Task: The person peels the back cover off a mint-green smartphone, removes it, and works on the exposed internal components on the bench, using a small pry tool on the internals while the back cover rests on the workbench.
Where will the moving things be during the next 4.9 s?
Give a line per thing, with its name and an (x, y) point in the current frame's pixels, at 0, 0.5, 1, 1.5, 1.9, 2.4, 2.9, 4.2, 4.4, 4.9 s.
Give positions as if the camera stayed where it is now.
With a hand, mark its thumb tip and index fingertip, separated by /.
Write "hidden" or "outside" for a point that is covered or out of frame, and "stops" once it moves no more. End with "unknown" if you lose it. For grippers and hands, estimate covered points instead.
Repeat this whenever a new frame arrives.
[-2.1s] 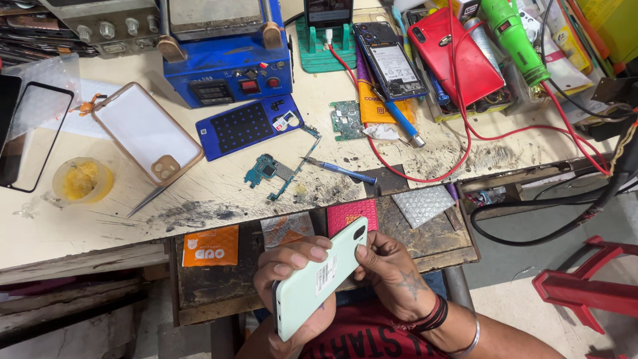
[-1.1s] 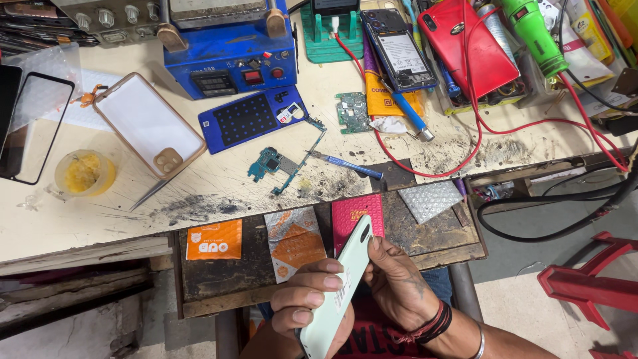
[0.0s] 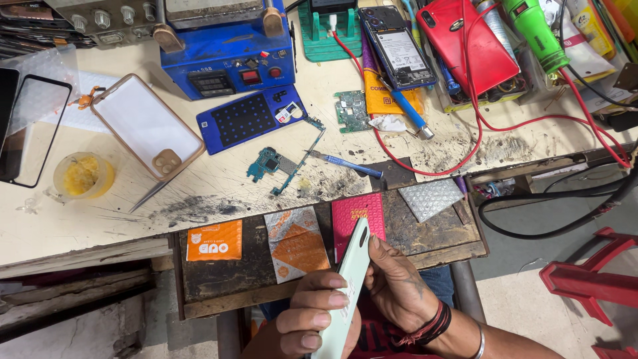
mint-green smartphone body: (340, 292) (342, 291) (335, 286) (336, 283) (339, 283) (345, 282) (366, 276) (351, 250) stops
mint-green phone back cover: (342, 291) (345, 289) (337, 285) (338, 282) (341, 282) (348, 281) (379, 276) (355, 246) stops
left hand: (317, 352)/(316, 332) (322, 357)/(318, 338) (324, 349)/(299, 315) (327, 314)/(300, 306) (346, 308)/(306, 303) (361, 315)/(345, 309) (384, 347)/(399, 351) (370, 292)/(351, 224) (368, 291)/(351, 224) (367, 289)/(348, 218)
right hand: (376, 240)/(364, 248) (375, 242)/(361, 253) (369, 250)/(358, 258) (371, 245)/(360, 260) (373, 244)/(358, 259) (369, 261)/(348, 261) (380, 283)/(349, 268) (352, 286)/(343, 214) (353, 284)/(340, 213) (355, 280)/(340, 211)

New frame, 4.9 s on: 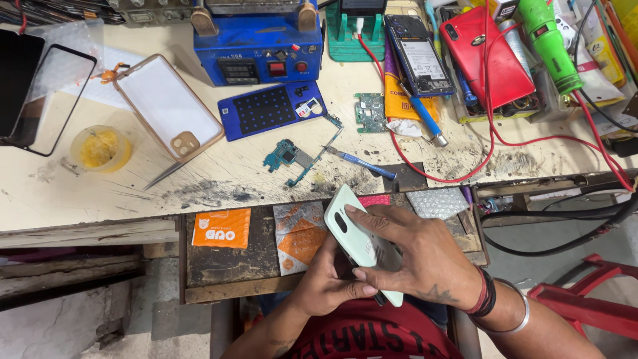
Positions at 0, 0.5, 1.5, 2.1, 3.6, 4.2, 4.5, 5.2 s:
mint-green smartphone body: (357, 251) (357, 250) (357, 252) (356, 253) (384, 309) stops
mint-green phone back cover: (364, 244) (364, 243) (364, 244) (362, 245) (390, 308) stops
left hand: (371, 289)/(355, 219) (370, 286)/(357, 220) (373, 290)/(369, 234) (370, 292)/(366, 238) (372, 357)/(402, 295) (376, 355)/(399, 296) stops
right hand: (363, 278)/(352, 209) (364, 275)/(351, 208) (360, 288)/(361, 194) (361, 292)/(361, 197) (398, 287)/(401, 245) (400, 284)/(409, 251) (398, 280)/(406, 249) (398, 285)/(406, 259)

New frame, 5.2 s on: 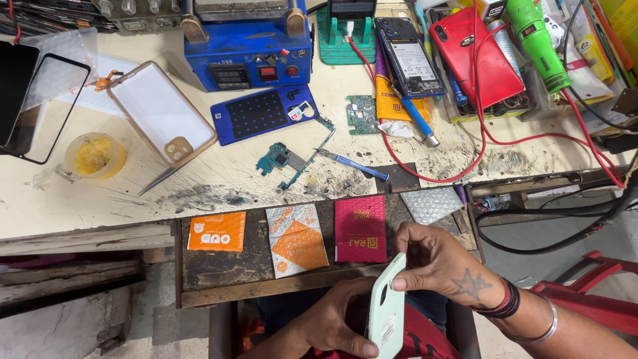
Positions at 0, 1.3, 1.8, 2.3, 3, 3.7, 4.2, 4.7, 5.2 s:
mint-green smartphone body: (382, 310) (379, 309) (381, 311) (378, 308) (378, 329) (382, 328) stops
mint-green phone back cover: (387, 308) (385, 306) (387, 309) (384, 305) (384, 330) (390, 325) stops
left hand: (372, 353)/(395, 292) (376, 352)/(395, 285) (376, 356)/(394, 295) (373, 348)/(394, 281) (380, 337)/(393, 304) (384, 345)/(400, 308) (377, 345)/(399, 307) (378, 349)/(402, 307) (377, 352)/(402, 312)
right hand: (393, 286)/(401, 260) (392, 282)/(400, 254) (392, 287)/(398, 261) (389, 285)/(397, 250) (406, 302)/(392, 291) (412, 298)/(398, 285) (408, 303)/(395, 285) (410, 301)/(400, 281) (409, 307)/(403, 277)

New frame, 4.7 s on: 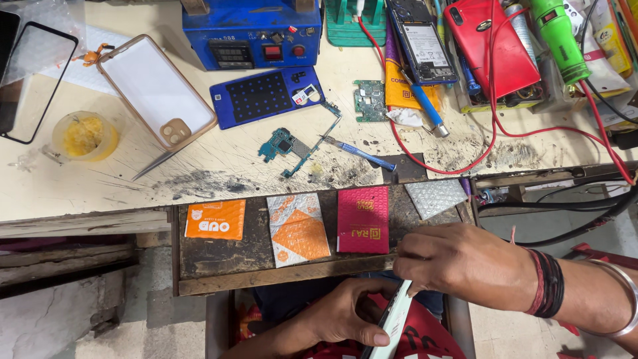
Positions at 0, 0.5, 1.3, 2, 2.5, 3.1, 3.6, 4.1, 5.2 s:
mint-green smartphone body: (387, 319) (387, 319) (379, 316) (358, 289) (337, 245) (340, 246) (339, 228) (340, 228) (333, 230)
mint-green phone back cover: (396, 317) (396, 316) (390, 312) (366, 283) (338, 240) (340, 244) (343, 229) (348, 228) (358, 209)
left hand: (383, 341)/(405, 299) (382, 343)/(405, 303) (367, 338)/(400, 302) (353, 318)/(378, 259) (354, 278)/(338, 217) (344, 284)/(328, 219) (309, 265)/(279, 196) (310, 261)/(283, 196) (309, 263)/(287, 199)
right hand: (418, 294)/(408, 273) (415, 299)/(411, 269) (409, 295)/(409, 255) (387, 284)/(394, 223) (363, 297)/(371, 234) (375, 277)/(372, 227) (382, 256)/(370, 214) (379, 259)/(372, 204) (386, 221)/(376, 202)

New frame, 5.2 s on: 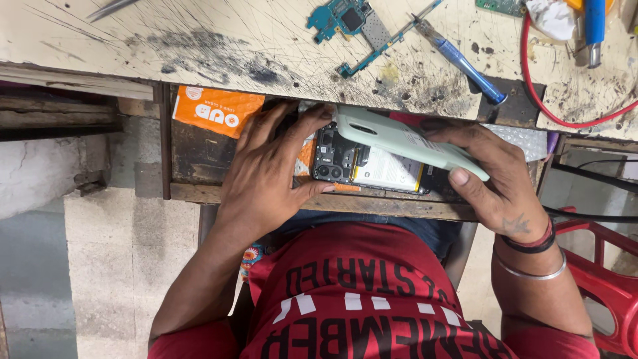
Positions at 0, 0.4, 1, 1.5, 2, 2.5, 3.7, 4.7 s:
mint-green phone back cover: (409, 143) (446, 140) (528, 72) (462, 38) (368, 20) (366, 22) (366, 20) (420, 48)
slim blue-handled pry tool: (460, 60) (460, 60) (460, 60) (460, 60) (460, 60) (478, 76) (439, 111) (486, 177)
right hand: (450, 172)/(437, 141) (540, 175)/(464, 141) (627, 88)/(578, 93) (510, 64)/(509, 23) (410, 5)/outside (470, 87)/(493, 72) (439, 117)/(432, 69) (495, 196)/(495, 168)

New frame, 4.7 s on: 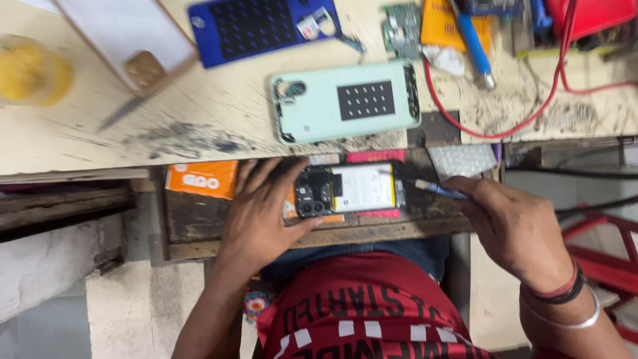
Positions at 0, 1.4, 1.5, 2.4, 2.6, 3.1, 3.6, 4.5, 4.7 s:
slim blue-handled pry tool: (441, 189) (366, 186) (366, 185) hidden hidden hidden hidden hidden hidden
right hand: (458, 205)/(449, 180) (387, 192)/(358, 175) (387, 192)/(358, 175) (362, 196)/(358, 188) (374, 193)/(383, 193) (366, 196)/(368, 191) (371, 194)/(380, 190) (358, 196)/(359, 188) (356, 199)/(357, 190)

